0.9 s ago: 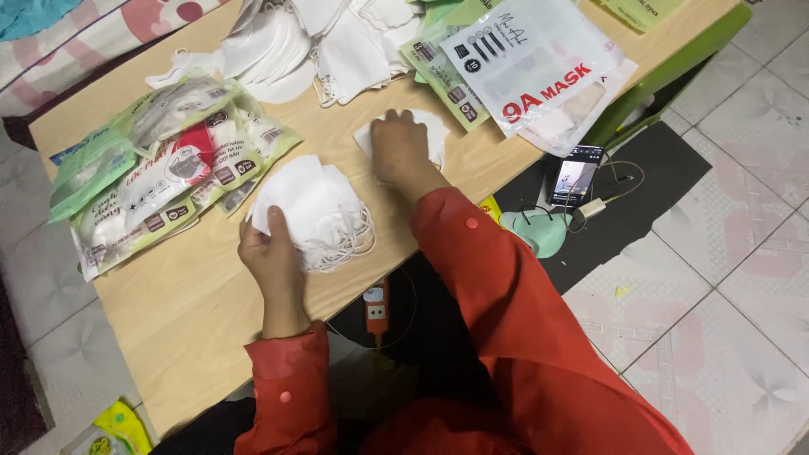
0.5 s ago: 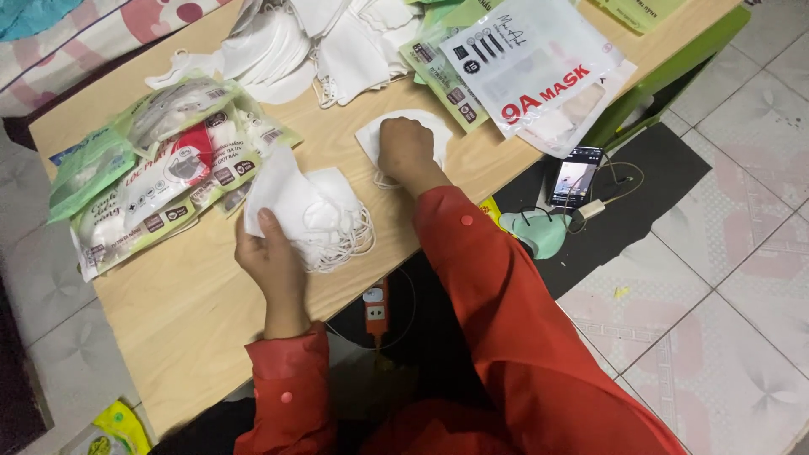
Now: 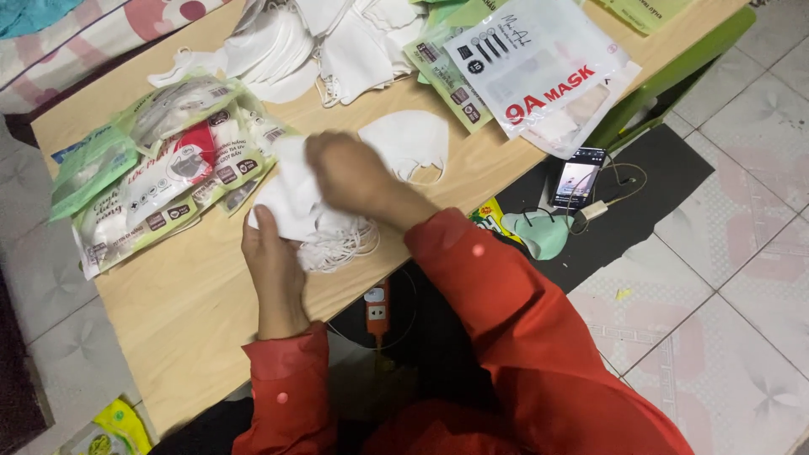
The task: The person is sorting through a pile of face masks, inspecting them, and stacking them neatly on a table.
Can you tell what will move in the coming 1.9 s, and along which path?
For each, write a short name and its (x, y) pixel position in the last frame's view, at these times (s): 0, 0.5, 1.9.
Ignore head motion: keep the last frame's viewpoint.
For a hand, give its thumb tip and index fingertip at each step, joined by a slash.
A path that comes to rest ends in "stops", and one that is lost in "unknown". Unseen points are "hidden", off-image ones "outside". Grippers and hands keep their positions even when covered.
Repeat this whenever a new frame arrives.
white folded face mask: (293, 183) (416, 137) hidden
white folded face mask: hidden (299, 200) (401, 145)
left hand: (257, 208)/(268, 196) (274, 211)/(258, 197) (287, 208)/(272, 200)
right hand: (323, 168)/(311, 163) (366, 139)/(360, 137) (400, 151)/(405, 133)

